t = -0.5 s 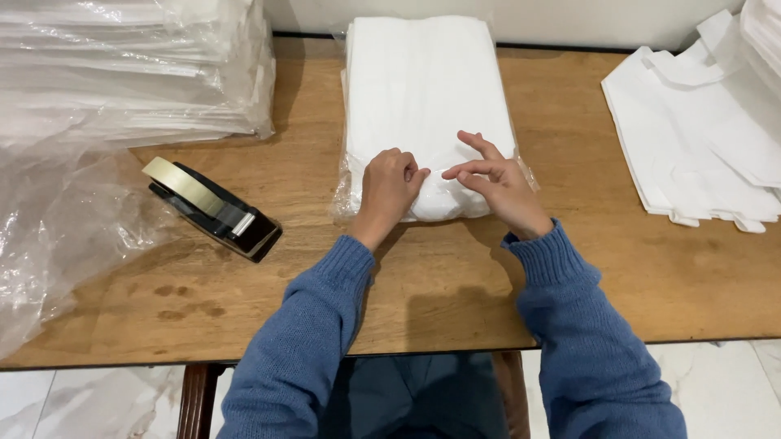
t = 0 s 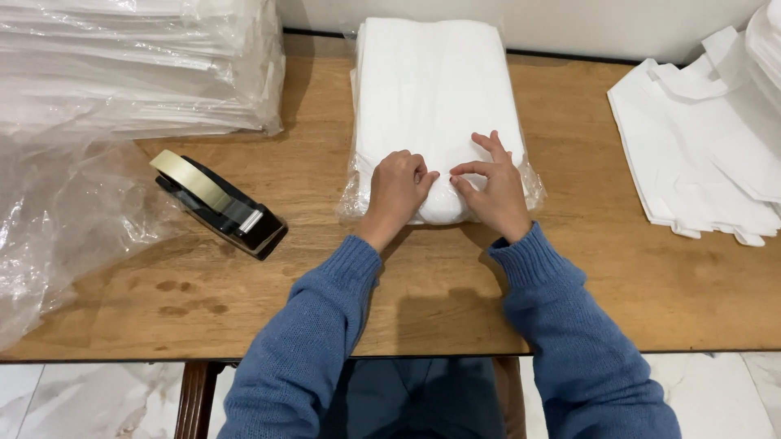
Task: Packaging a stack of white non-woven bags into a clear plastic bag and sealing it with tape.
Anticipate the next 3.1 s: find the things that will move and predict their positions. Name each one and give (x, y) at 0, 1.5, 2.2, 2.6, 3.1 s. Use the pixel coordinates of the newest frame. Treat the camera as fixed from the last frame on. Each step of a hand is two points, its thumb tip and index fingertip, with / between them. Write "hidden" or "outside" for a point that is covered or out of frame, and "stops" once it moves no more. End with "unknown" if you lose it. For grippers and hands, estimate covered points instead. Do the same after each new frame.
plastic-wrapped stack of white bags: (437, 119) (432, 124) (437, 130) (436, 140) outside
left hand: (434, 174)/(422, 179) (429, 169)/(414, 162) (379, 147)/(348, 160) (389, 154)/(351, 147) outside
right hand: (454, 180)/(452, 176) (521, 118)/(542, 103) (502, 141)/(525, 150) (518, 154)/(507, 170) outside

